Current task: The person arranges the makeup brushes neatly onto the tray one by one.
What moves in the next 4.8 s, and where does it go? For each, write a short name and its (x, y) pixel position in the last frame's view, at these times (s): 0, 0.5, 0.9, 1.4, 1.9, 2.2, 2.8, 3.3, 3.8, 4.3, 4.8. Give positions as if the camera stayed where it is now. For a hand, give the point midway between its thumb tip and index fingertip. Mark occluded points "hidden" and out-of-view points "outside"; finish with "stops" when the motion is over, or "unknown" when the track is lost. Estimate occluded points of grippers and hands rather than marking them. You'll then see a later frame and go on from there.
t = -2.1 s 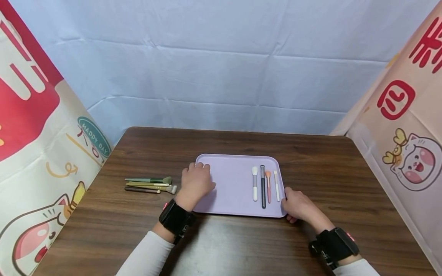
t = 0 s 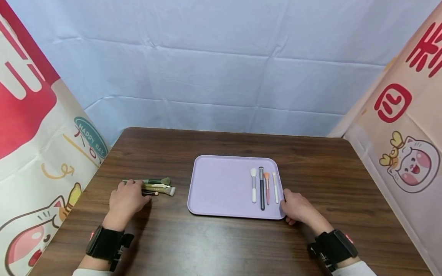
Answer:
small black makeup brush: (146, 193) (145, 193) (146, 195) (152, 196) (161, 191) (167, 187) (178, 183) (186, 181) (193, 179) (199, 179) (205, 180)
left hand: (151, 193) (148, 195) (149, 195) (152, 199) (160, 194) (167, 191) (176, 189) (185, 187) (192, 186) (199, 185) (206, 185)

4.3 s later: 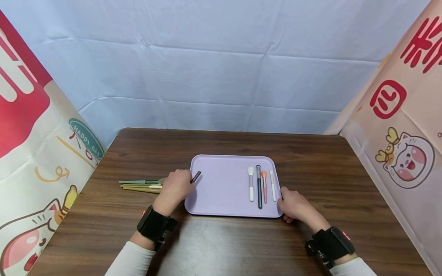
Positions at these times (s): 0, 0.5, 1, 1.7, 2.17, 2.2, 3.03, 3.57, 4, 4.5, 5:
small black makeup brush: (194, 179) (200, 181) (207, 180) (218, 177) (226, 177) (226, 177) (237, 182) (241, 194) stops
left hand: (196, 185) (203, 185) (210, 183) (221, 181) (228, 180) (228, 180) (240, 181) (245, 181) (247, 182) stops

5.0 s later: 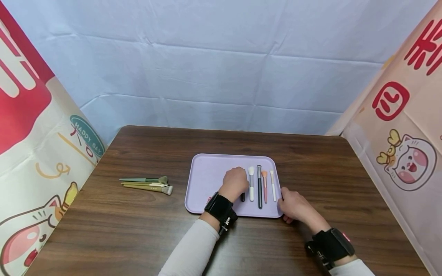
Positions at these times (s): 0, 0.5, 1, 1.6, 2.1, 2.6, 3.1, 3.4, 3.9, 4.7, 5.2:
small black makeup brush: (243, 195) (243, 195) (243, 186) stops
left hand: (249, 184) (249, 184) (245, 177) (231, 178) (212, 178) (192, 178) (181, 179) (177, 180) (168, 182) (156, 188) (153, 191)

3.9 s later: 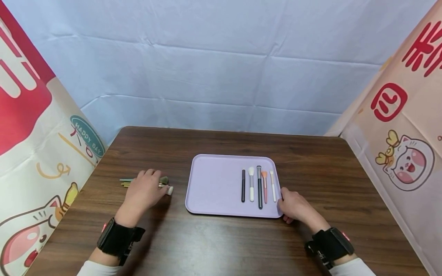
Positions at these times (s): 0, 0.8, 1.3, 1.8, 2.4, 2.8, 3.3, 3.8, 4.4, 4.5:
olive green makeup brush: (168, 190) (168, 190) (168, 190) (154, 191) (156, 194) (158, 194) (162, 190) (168, 187) (178, 186) (179, 186)
left hand: (169, 182) (156, 188) (153, 192) (153, 192) (153, 195) (154, 195) (159, 192) (164, 192) (173, 191) (175, 191)

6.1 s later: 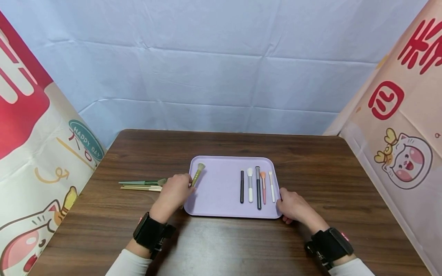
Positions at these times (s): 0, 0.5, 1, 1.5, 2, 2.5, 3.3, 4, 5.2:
olive green makeup brush: (193, 185) (200, 184) (208, 183) (216, 182) (224, 180) (230, 179) (233, 180) (234, 180) (233, 185)
left hand: (198, 188) (205, 189) (214, 186) (222, 186) (229, 186) (235, 186) (238, 187) (239, 186) (237, 178)

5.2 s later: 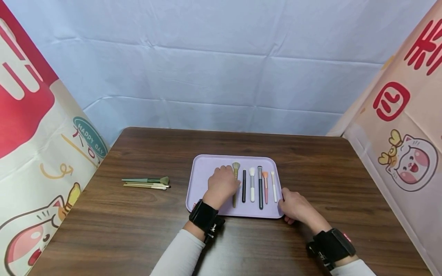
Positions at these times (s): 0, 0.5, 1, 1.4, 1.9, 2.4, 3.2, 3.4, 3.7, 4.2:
left hand: (239, 178) (228, 174) (215, 174) (202, 173) (190, 174) (178, 177) (164, 179) (162, 180) (158, 183) (156, 188)

